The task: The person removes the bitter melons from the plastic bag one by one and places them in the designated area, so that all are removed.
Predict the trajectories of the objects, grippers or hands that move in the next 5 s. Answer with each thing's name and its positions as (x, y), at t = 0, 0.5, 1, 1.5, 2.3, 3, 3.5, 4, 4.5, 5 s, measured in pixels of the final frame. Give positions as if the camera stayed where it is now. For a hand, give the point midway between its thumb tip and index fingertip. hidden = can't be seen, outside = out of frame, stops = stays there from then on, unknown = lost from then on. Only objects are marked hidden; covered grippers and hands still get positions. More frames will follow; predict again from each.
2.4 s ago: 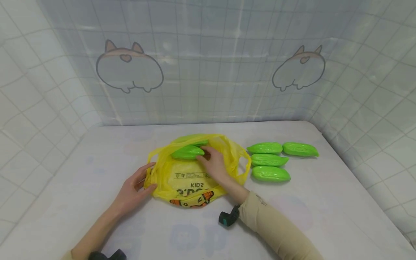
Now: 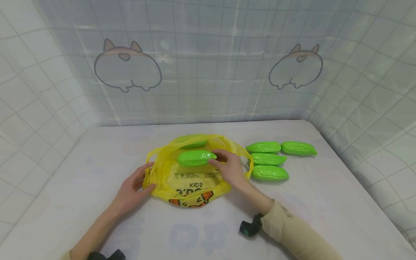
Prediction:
green bitter melon: (196, 157) (199, 158) (207, 158) (216, 157) (236, 154) (256, 153) (266, 151) (281, 150) (292, 150) (301, 152)
right hand: (203, 157) (208, 157) (216, 157) (225, 157) (247, 153) (267, 151) (278, 150) (293, 150) (305, 152) (313, 154)

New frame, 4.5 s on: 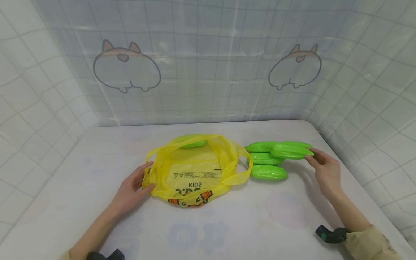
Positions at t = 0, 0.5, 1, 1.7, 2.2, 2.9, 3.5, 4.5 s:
green bitter melon: (291, 150) (299, 152) (305, 154) (307, 157) (303, 159) stops
right hand: (304, 152) (312, 154) (317, 155) (318, 159) (316, 160) (316, 161) (316, 160) (323, 157)

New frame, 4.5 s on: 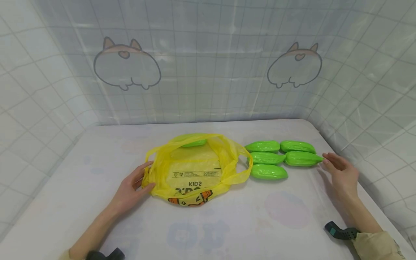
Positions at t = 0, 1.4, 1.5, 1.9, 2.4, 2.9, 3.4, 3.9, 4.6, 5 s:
right hand: (324, 157) (298, 149) (294, 148) (281, 147) (267, 146) (247, 148) (226, 149) (209, 145) (196, 144) (196, 142)

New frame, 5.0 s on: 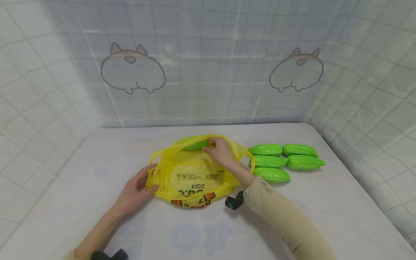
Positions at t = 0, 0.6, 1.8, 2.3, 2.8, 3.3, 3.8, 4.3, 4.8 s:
green bitter melon: (194, 144) (194, 144) (192, 146) (193, 148) (194, 150) (194, 152) (194, 155) (195, 158) (199, 161)
right hand: (199, 144) (199, 144) (196, 146) (197, 146) (198, 147) (199, 150) (200, 152) (202, 155) (206, 158)

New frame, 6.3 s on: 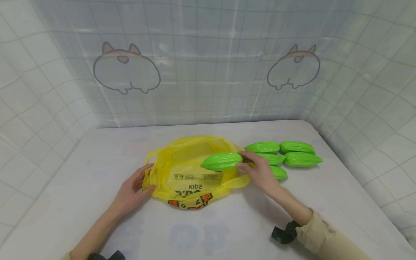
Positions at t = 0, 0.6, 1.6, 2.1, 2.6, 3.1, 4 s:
green bitter melon: (222, 161) (230, 161) (257, 161) (275, 161) (296, 163) (306, 168) (304, 172)
right hand: (232, 160) (240, 160) (269, 161) (289, 163) (307, 166) (320, 170) (317, 174)

